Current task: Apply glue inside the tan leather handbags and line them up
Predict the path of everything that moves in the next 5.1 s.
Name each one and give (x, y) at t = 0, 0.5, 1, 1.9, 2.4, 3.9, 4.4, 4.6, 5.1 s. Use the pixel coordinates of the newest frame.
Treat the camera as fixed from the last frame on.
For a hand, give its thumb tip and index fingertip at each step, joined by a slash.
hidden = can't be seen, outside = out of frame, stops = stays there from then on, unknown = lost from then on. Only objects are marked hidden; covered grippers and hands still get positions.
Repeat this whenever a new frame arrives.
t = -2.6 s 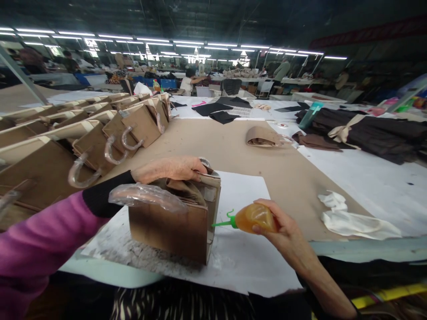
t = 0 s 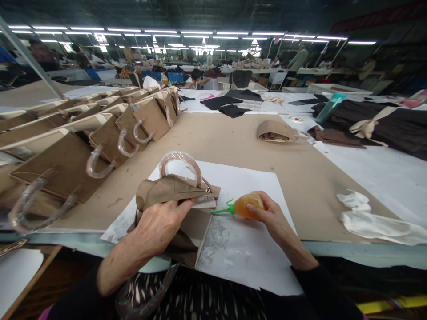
glue squeeze bottle with green nozzle: (248, 206) (246, 217) (245, 237) (251, 246) (251, 254) hidden (379, 236) (337, 214) (332, 214)
tan leather handbag with wrapped handles: (180, 220) hidden hidden (178, 221) (178, 221) (178, 192) (183, 187) (187, 191) (195, 199)
right hand: (248, 204)/(249, 199) (247, 216)/(247, 208) (246, 238)/(246, 226) (252, 242)/(250, 235) (251, 246)/(248, 243) unknown

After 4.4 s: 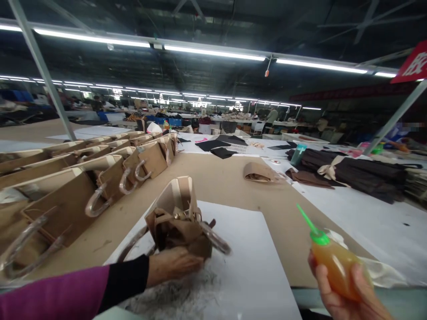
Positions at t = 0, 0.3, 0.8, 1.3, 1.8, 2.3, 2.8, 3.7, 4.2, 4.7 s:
glue squeeze bottle with green nozzle: (336, 265) (304, 246) (299, 246) (270, 213) (234, 189) (230, 188) (231, 187) (240, 204) (258, 233) (243, 226)
tan leather handbag with wrapped handles: (179, 224) (182, 228) (189, 235) (195, 238) (195, 235) (199, 233) (195, 228) (186, 217) (162, 255) (164, 257)
right hand: (343, 257)/(332, 248) (310, 239)/(302, 232) (308, 241)/(300, 236) (279, 204)/(260, 202) (243, 181)/(228, 186) (240, 180)/(227, 184) (239, 180)/(229, 182) (249, 194)/(233, 198) (259, 232)/(262, 219) (242, 230)/(251, 214)

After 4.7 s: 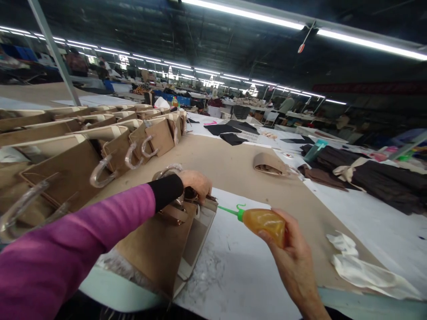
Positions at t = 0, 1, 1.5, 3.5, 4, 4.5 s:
glue squeeze bottle with green nozzle: (262, 224) (254, 221) (256, 229) (262, 245) (239, 238) (236, 249)
tan leather handbag with wrapped handles: (170, 240) (168, 240) (167, 240) hidden (162, 213) (152, 231)
right hand: (262, 228)/(272, 212) (255, 223)/(262, 210) (256, 229)/(263, 217) (267, 244)/(263, 231) (238, 238)/(243, 228) (237, 247)/(238, 238)

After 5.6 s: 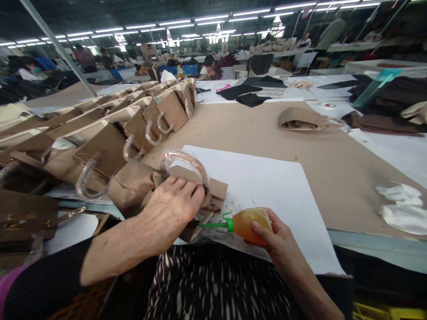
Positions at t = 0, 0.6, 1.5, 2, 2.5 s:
glue squeeze bottle with green nozzle: (250, 226) (248, 233) (249, 237) (255, 234) (254, 216)
right hand: (253, 220)/(250, 214) (251, 229)/(248, 221) (253, 228)/(246, 225) (256, 231)/(253, 225) (251, 216)/(259, 205)

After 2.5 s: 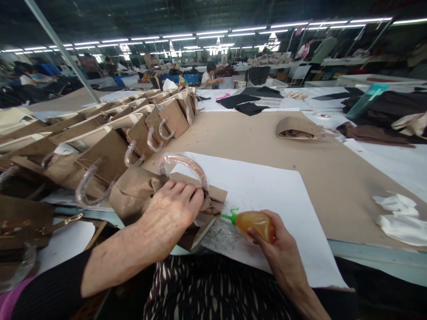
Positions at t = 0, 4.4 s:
glue squeeze bottle with green nozzle: (254, 225) outside
left hand: (188, 207)/(196, 199) (261, 160)/(261, 163)
right hand: (251, 226)/(258, 214) outside/(395, 208)

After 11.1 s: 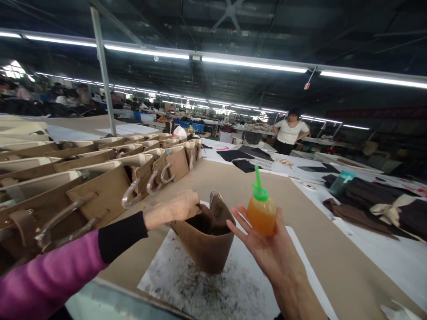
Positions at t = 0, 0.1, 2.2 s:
tan leather handbag with wrapped handles: hidden (204, 235) (196, 214)

